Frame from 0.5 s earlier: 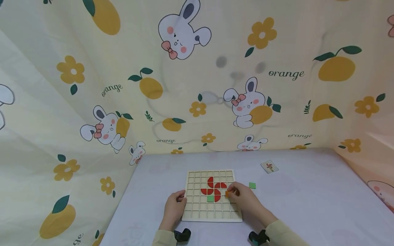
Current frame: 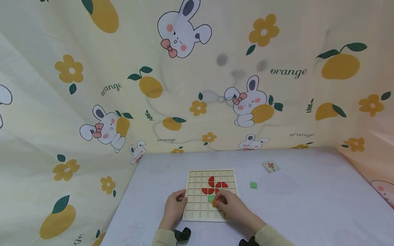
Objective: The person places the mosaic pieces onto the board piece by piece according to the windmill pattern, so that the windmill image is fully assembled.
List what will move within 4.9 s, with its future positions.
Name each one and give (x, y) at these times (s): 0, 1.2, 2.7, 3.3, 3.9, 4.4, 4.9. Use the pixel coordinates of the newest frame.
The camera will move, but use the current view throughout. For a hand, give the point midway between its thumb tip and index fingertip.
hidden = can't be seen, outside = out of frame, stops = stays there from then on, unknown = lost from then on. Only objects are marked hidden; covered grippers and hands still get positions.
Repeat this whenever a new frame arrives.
right hand: (219, 202) (214, 205) (244, 186) (256, 184) (258, 186) stops

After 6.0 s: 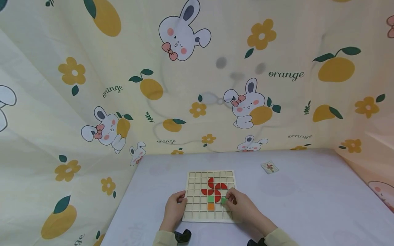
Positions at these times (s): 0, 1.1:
green square tile: (223, 201) (210, 214)
right hand: (229, 201) (215, 213)

